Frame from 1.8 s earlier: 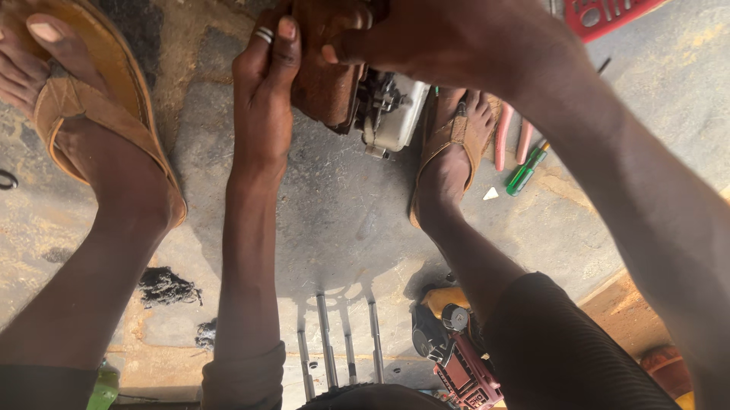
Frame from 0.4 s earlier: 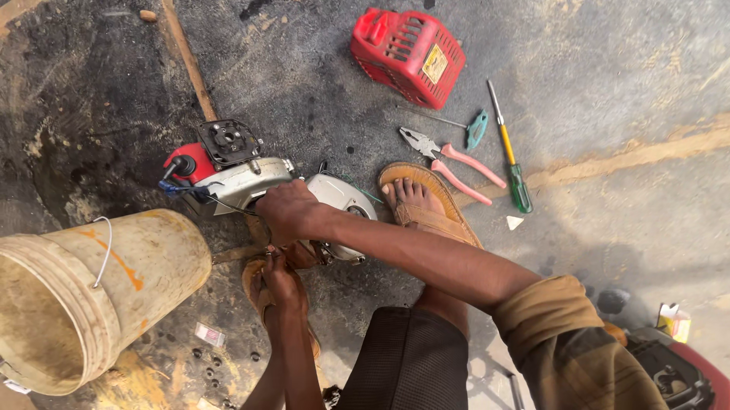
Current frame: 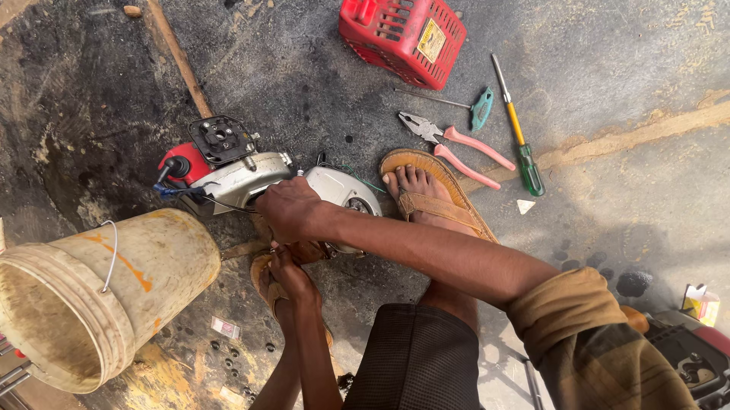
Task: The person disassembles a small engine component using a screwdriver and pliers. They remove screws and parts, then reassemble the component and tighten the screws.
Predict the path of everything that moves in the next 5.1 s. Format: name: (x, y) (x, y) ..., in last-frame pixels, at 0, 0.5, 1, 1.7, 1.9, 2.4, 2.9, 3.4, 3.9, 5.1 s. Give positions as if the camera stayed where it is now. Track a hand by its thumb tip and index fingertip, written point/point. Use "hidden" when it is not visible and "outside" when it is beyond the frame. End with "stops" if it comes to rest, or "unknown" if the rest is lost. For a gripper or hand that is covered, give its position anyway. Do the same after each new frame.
rusty brown engine muffler: (306, 251) (307, 250) (295, 252) (298, 253) (298, 253) (279, 251) (277, 252) (271, 259) (247, 278) (241, 298)
left hand: (275, 247)/(291, 239) (285, 247)/(283, 241) (316, 263)/(291, 232) (331, 262)/(295, 230) (331, 259)/(291, 227) (300, 246)/(253, 230) (293, 245)/(253, 227) (296, 251)/(252, 231) (278, 267)/(226, 252) (265, 280)/(221, 273)
right hand: (276, 242)/(284, 226) (278, 226)/(282, 223) (281, 234)/(265, 222) (278, 232)/(266, 221) (279, 234)/(265, 223) (276, 238)/(264, 226) (274, 245)/(255, 215) (280, 255)/(268, 253) (255, 281)/(222, 282) (234, 309)/(224, 308)

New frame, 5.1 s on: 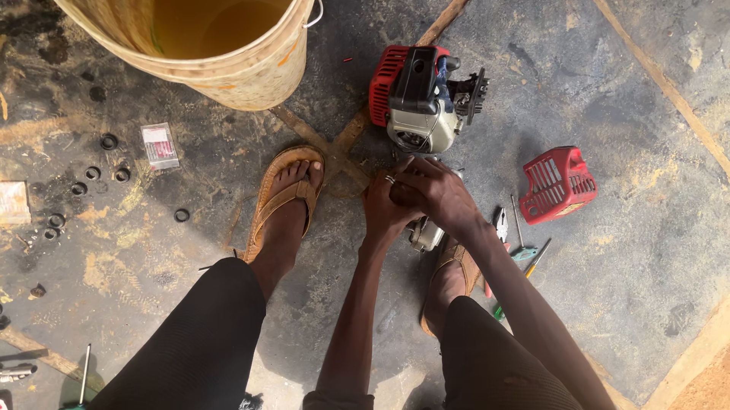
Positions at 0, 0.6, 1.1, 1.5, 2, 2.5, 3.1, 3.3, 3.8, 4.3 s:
rusty brown engine muffler: (405, 194) (398, 190) (394, 192) (394, 191) (392, 192) (389, 193) (402, 186) (405, 185) (405, 188) (397, 190)
teal T-handle screwdriver: (525, 254) (525, 254) (525, 254) (525, 254) (525, 254) (525, 254) (525, 254) (525, 254) (525, 254) (536, 171)
left hand: (430, 205)/(408, 160) (425, 209)/(403, 161) (425, 207)/(403, 160) (425, 210)/(401, 161) (421, 207)/(397, 168) (421, 207)/(393, 172) (428, 211)/(401, 159) (429, 212)/(402, 158) (429, 213)/(403, 160) (422, 213)/(392, 161)
right hand: (402, 196)/(398, 186) (394, 196)/(388, 178) (390, 191)/(385, 176) (386, 188)/(387, 175) (385, 192)/(385, 178) (380, 190)/(379, 176) (458, 190)/(456, 189) (517, 226)/(521, 222) (499, 248)/(500, 230) (466, 196)/(458, 186)

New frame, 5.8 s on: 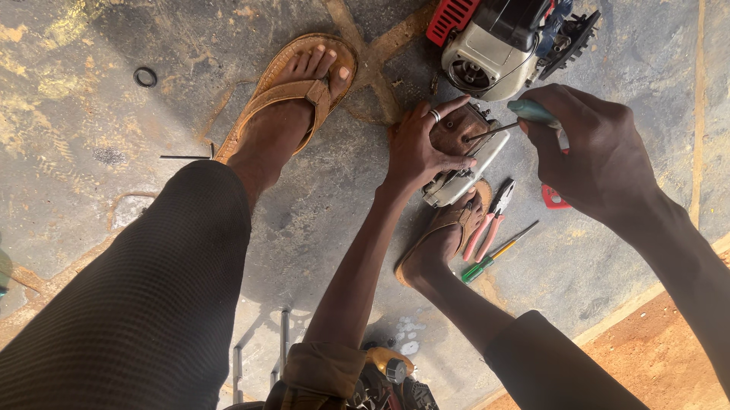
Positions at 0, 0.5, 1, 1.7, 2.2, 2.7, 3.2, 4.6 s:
teal T-handle screwdriver: (534, 113) (520, 124) (507, 135) (495, 143) (492, 147) (494, 136) (495, 131) (486, 143)
right hand: (530, 122)/(525, 110) (484, 151)/(469, 123) (474, 148)/(467, 124) (476, 154)/(480, 130) (470, 147)/(478, 117) (481, 142)/(480, 121) (469, 151)/(476, 129) (472, 160)/(474, 131)

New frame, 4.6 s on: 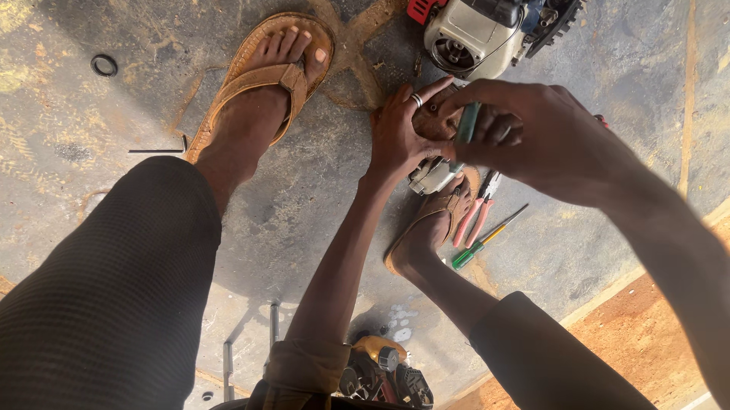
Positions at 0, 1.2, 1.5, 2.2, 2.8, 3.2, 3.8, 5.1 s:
teal T-handle screwdriver: (465, 129) (479, 109) (492, 131) (470, 152) (472, 96) (462, 107) (467, 103) (464, 121)
right hand: (451, 147)/(453, 115) (454, 136)/(454, 110) (457, 135)/(467, 113) (452, 169)/(455, 123) (448, 145)/(453, 98) (460, 126)/(475, 123) (460, 142)/(457, 100) (450, 120)/(451, 107)

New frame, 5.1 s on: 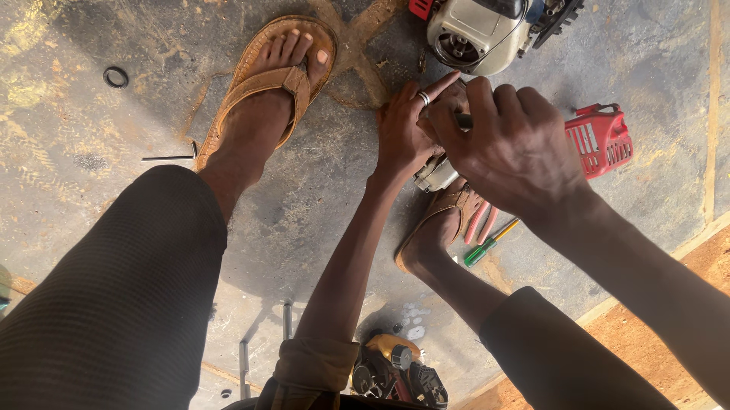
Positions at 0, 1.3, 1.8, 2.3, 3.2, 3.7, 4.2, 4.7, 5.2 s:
rusty brown engine muffler: (443, 114) (447, 122) (457, 114) (448, 119) (450, 126) (440, 140) stops
teal T-handle screwdriver: (463, 120) (448, 83) (432, 109) (433, 86) (437, 102) (431, 116) (435, 80) (439, 70) (441, 72)
left hand: (460, 134)/(456, 69) (441, 118)/(441, 94) (435, 108)/(437, 96) (438, 97)/(436, 95) (437, 105)/(438, 90) (439, 108)/(441, 93) (436, 106)/(438, 95) stops
right hand: (449, 119)/(450, 106) (465, 89)/(460, 74) (430, 127)/(428, 76) (458, 66)/(441, 47) (441, 133)/(425, 88) (442, 112)/(458, 85) (458, 110)/(455, 91) (457, 100)/(435, 81) (478, 100)/(444, 80)

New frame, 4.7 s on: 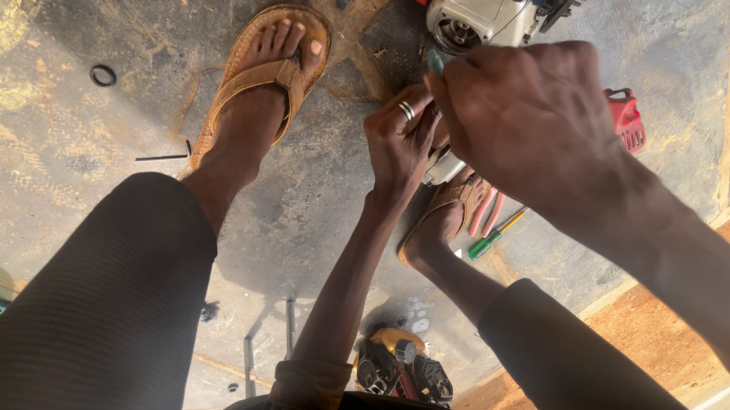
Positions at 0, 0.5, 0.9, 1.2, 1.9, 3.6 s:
teal T-handle screwdriver: (436, 64) (438, 65) (437, 78) (424, 84) (436, 80) (458, 118)
left hand: (437, 103)/(436, 93) (437, 103)/(436, 91) (436, 102)/(437, 91) (438, 103)/(439, 96) (437, 104)/(436, 88) (471, 151)/(425, 79)
right hand: (455, 96)/(431, 76) (479, 95)/(442, 74) (448, 95)/(435, 79) (452, 103)/(445, 76) (473, 103)/(433, 79) (554, 17)/(473, 7)

